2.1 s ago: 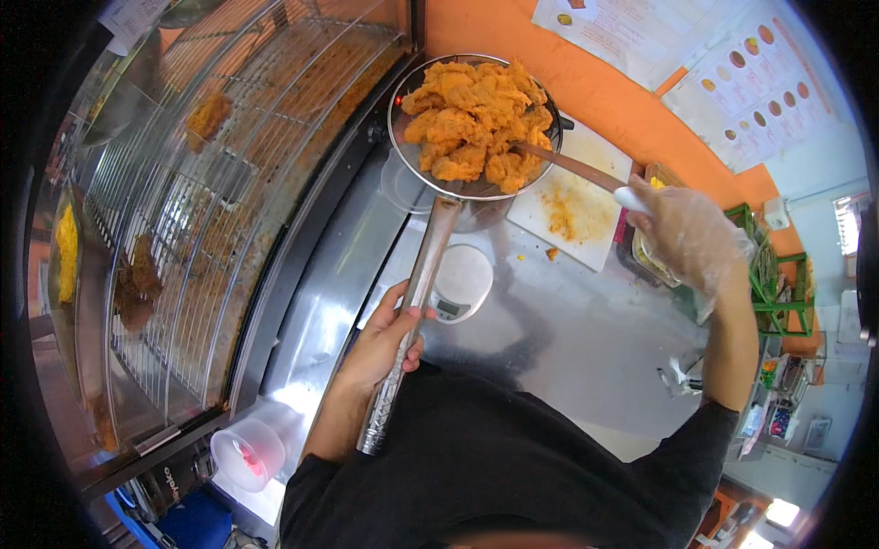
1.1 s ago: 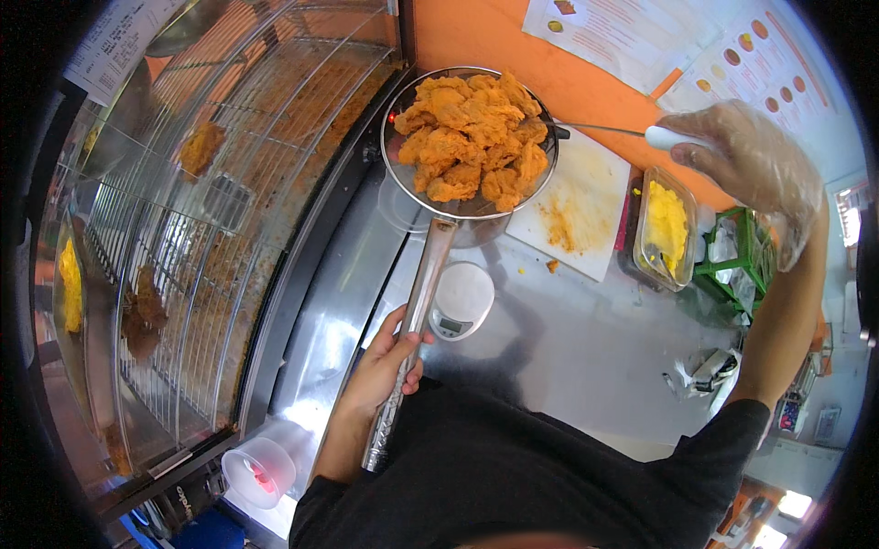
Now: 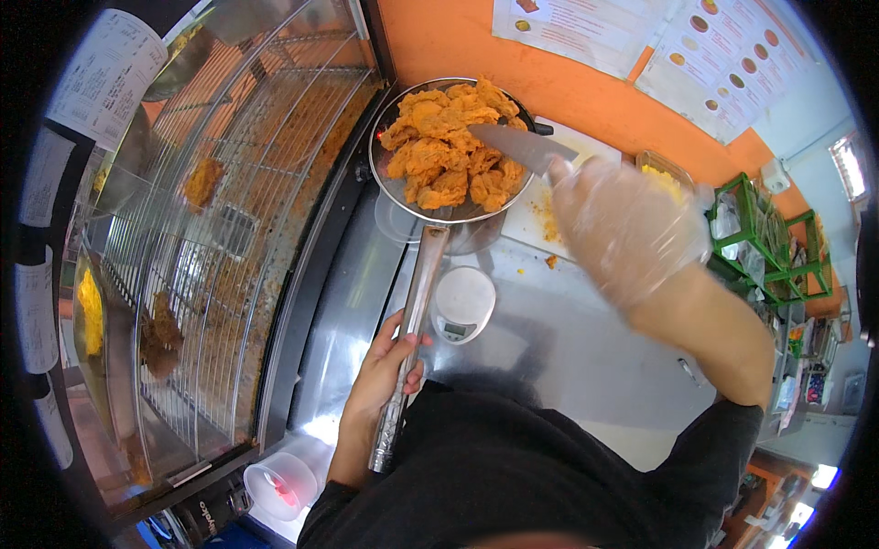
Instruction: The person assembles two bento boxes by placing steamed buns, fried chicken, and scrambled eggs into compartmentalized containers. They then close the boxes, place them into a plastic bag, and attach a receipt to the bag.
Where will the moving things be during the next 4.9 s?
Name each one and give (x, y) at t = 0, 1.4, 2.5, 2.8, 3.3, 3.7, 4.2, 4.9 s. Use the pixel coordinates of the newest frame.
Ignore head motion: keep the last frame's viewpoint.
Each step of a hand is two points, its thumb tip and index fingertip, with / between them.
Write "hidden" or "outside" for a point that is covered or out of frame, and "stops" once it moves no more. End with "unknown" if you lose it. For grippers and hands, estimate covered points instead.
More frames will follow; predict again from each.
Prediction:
white-handled kitchen knife: (536, 152) (620, 139) (566, 104) (542, 90) (502, 74) (483, 109) (610, 198) (590, 230)
left hand: (413, 337)/(412, 312) (405, 341)/(406, 319) (407, 349)/(406, 322) (413, 351)/(411, 323) (419, 354)/(414, 323) (416, 351)/(414, 324) (390, 298)/(404, 282) (161, 112)/(92, 136)
right hand: (585, 207)/(574, 172) (677, 170)/(667, 140) (623, 139)/(607, 107) (621, 83)/(601, 59) (564, 55)/(547, 37) (543, 162)/(538, 147) (610, 245)/(621, 218) (593, 272)/(603, 256)

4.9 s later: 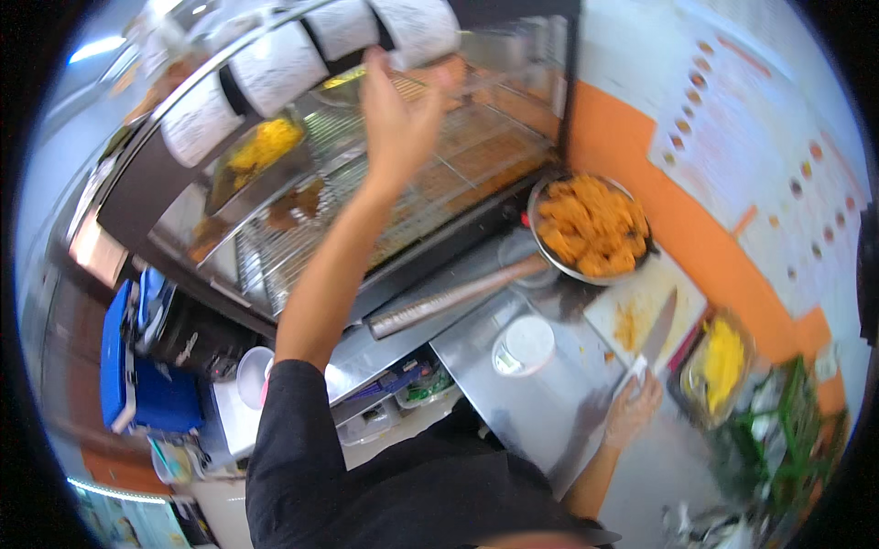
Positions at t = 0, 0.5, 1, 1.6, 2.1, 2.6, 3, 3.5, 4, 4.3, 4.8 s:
printed paper receipt: (416, 27) (681, 427) (639, 528) outside outside stops
tape dispenser: hidden (717, 537) (726, 525) outside (716, 544) (709, 547) (709, 547) (709, 547) hidden hidden hidden
blue cooler lid: (117, 357) (117, 357) (117, 357) (117, 357) (117, 357) (117, 357) (117, 357) (117, 357) (117, 357) (117, 357) (105, 384)
left hand: (438, 76)/(384, 49) (655, 427)/(678, 413) (625, 518)/(645, 509) outside/(666, 544) outside outside (443, 538)/(441, 533) outside/(395, 548) (338, 529)/(344, 523) (174, 448)/(164, 443) (131, 372)/(127, 362)
right hand: (636, 378)/(651, 371) (608, 514)/(620, 514) (706, 514)/(716, 532) outside (698, 544)/(715, 543) outside outside/(536, 547) outside (338, 505)/(343, 498) (258, 458)/(263, 458) (167, 404)/(168, 403)

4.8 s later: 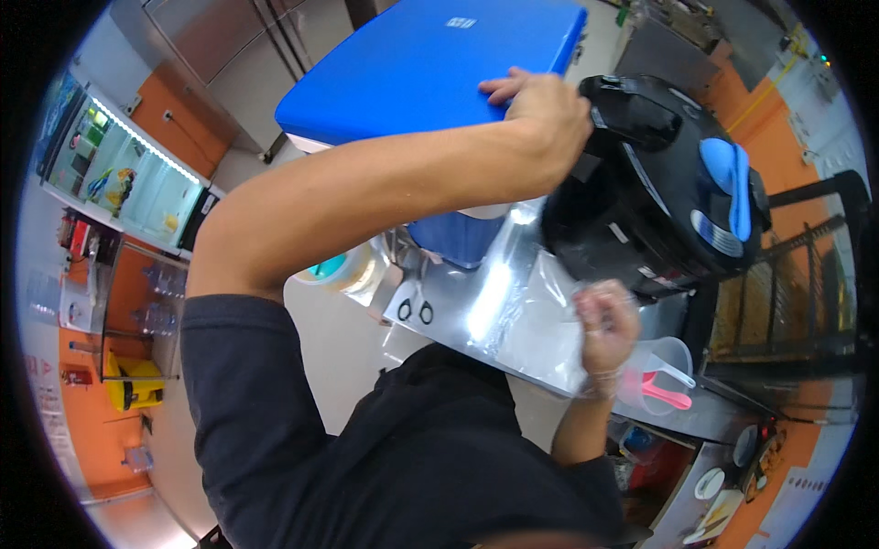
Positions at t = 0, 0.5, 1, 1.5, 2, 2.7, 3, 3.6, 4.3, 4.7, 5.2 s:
blue cooler lid: (433, 71) (255, 33) (265, 78) (271, 74) (267, 68) (387, 1) (486, 37) (622, 196) stops
white wrapped bun: hidden hidden (473, 166) (478, 157) (494, 180) (518, 72) (589, 448) (624, 522) (660, 547) stops
white wrapped bun: hidden (490, 159) (490, 159) (490, 159) (526, 233) (583, 390) (598, 447) (641, 507) (678, 526) stops
left hand: (528, 137)/(530, 110) (207, 69)/(215, 53) (233, 78)/(245, 61) (245, 69)/(262, 48) (264, 52)/(287, 25) outside (465, 32)/(536, 7) (645, 504)/(636, 504) (638, 463)/(643, 456) (578, 318)/(568, 313) (568, 323)/(568, 323)
right hand: (575, 297)/(581, 301) (426, 127)/(428, 110) (464, 168)/(473, 157) (470, 149)/(481, 146) (487, 173)/(496, 170) (506, 96)/(506, 58) (608, 452)/(610, 419) (625, 530)/(630, 513) outside (580, 435)/(581, 433) (563, 461)/(560, 458)

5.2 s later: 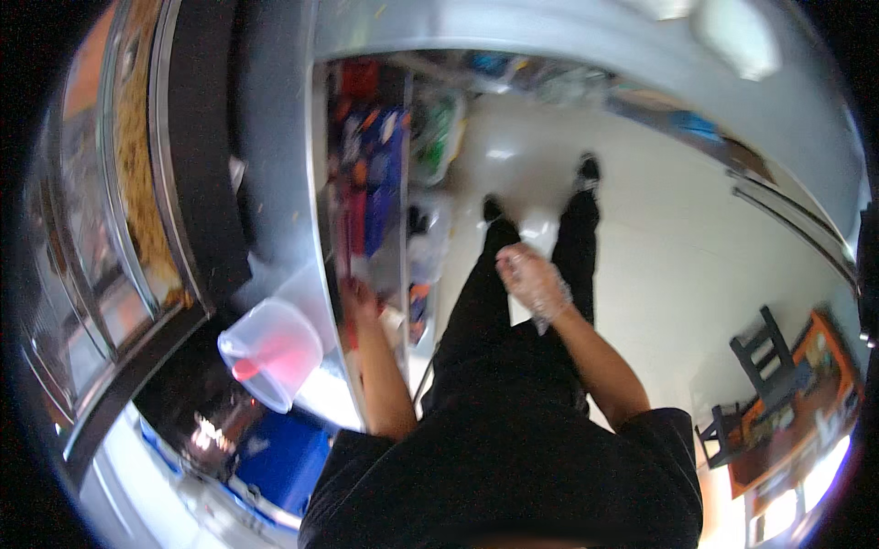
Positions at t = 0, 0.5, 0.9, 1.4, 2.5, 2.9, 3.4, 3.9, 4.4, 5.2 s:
white wrapped bun: (738, 34) (738, 34) (738, 34) (738, 34) (738, 34) (738, 34) (738, 34) (723, 30) (842, 148) (816, 120)
printed paper meal box: hidden (669, 187) hidden hidden (829, 197) (760, 178) (633, 141) (421, 147) (705, 79) (813, 125)
printed paper meal box: hidden (606, 290) (743, 74) hidden hidden hidden hidden hidden hidden hidden
left hand: (340, 280)/(343, 273) (586, 258)/(582, 233) (779, 61)/(768, 21) unknown
right hand: (501, 263)/(503, 258) (713, 276)/(722, 217) unknown

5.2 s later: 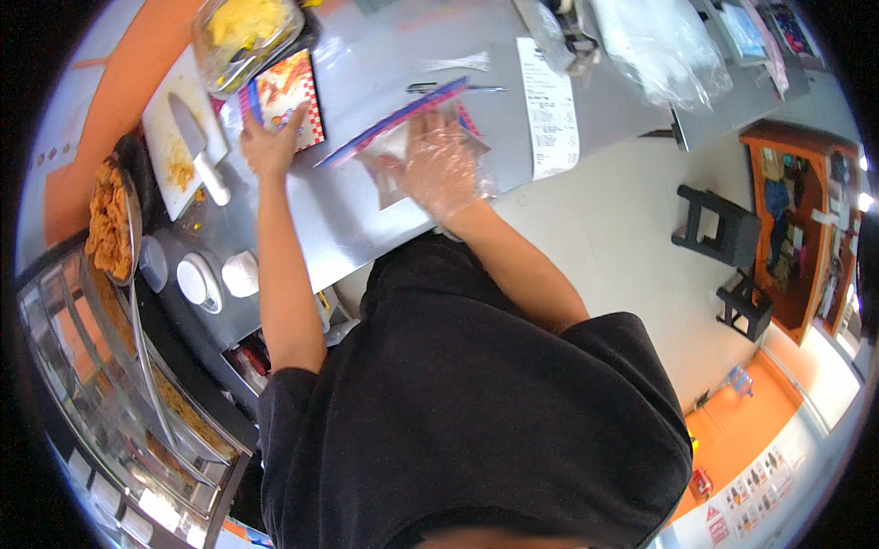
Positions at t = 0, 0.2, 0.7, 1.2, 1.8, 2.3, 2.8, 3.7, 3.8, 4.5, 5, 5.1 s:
white wrapped bun: (394, 148) (407, 151) (416, 152) (416, 152) (416, 152) (416, 152) (416, 152) (416, 152) (416, 152) hidden hidden hidden
white wrapped bun: (242, 274) (242, 274) (242, 274) (242, 274) (242, 274) (246, 286) (321, 221) (281, 250) stops
printed paper meal box: (283, 104) (283, 118) (292, 237) (241, 325) (267, 375) (249, 373) (264, 275) (314, 213) stops
fried chicken piece: hidden hidden hidden hidden hidden hidden hidden hidden hidden (98, 214) (59, 234) (53, 254)
left hand: (307, 107)/(246, 112) (326, 112)/(256, 114) (306, 255)/(302, 239) (231, 344)/(225, 336) (286, 370)/(265, 375) (261, 385)/(239, 377) (266, 283)/(250, 271) (261, 287)/(259, 278) (255, 301)/(253, 294) (255, 327)/(247, 323) (267, 322)/(263, 320) (256, 325)/(256, 323)
right hand: (387, 158)/(424, 116) (408, 153)/(436, 115) (332, 282)/(322, 269) (338, 323)/(328, 313) (284, 384)/(272, 372) (259, 301)/(241, 292) (324, 231)/(320, 187) (118, 179)/(117, 163) (107, 178)/(109, 164) (112, 203)/(113, 185) (65, 201)/(71, 184) (53, 204)/(67, 199)

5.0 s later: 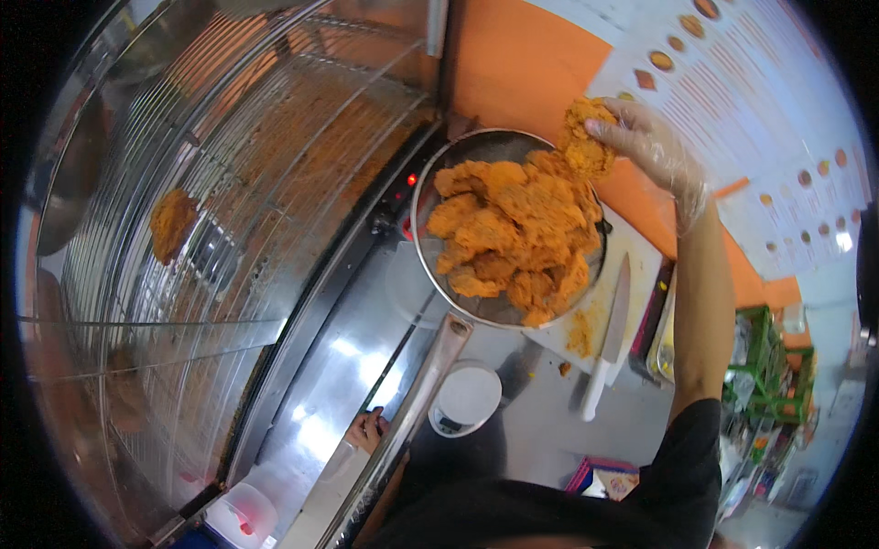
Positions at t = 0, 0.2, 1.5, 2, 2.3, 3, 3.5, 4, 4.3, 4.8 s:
printed paper meal box: (607, 479) (607, 479) (596, 459) (617, 501) stops
fried chicken piece: (588, 137) (636, 200) hidden (620, 485) stops
fried chicken piece: (172, 225) (172, 225) (172, 225) (172, 225) (172, 225) (172, 225) (170, 220) (427, 161) (578, 261) (543, 279)
sliding glass door: (268, 165) (268, 165) (268, 165) (268, 165) (268, 165) (262, 187) (184, 323) (189, 296) (185, 274) (209, 202)
left hand: (385, 423)/(380, 414) (377, 416)/(372, 408) (577, 479)/(593, 462) (526, 478)/(532, 466) (321, 471)/(319, 467) (266, 451)/(259, 452) (226, 427)/(213, 418) (232, 402)/(218, 392) (256, 372)/(241, 358) (295, 325)/(287, 305)
right hand: (590, 122)/(583, 115) (663, 167)/(621, 162) (600, 471)/(614, 459) (661, 473)/(666, 466) (485, 53)/(498, 28) (430, 35)/(417, 34) (190, 230)/(197, 210) (453, 184)/(443, 134) (566, 276)/(581, 240) (549, 275)/(551, 245)

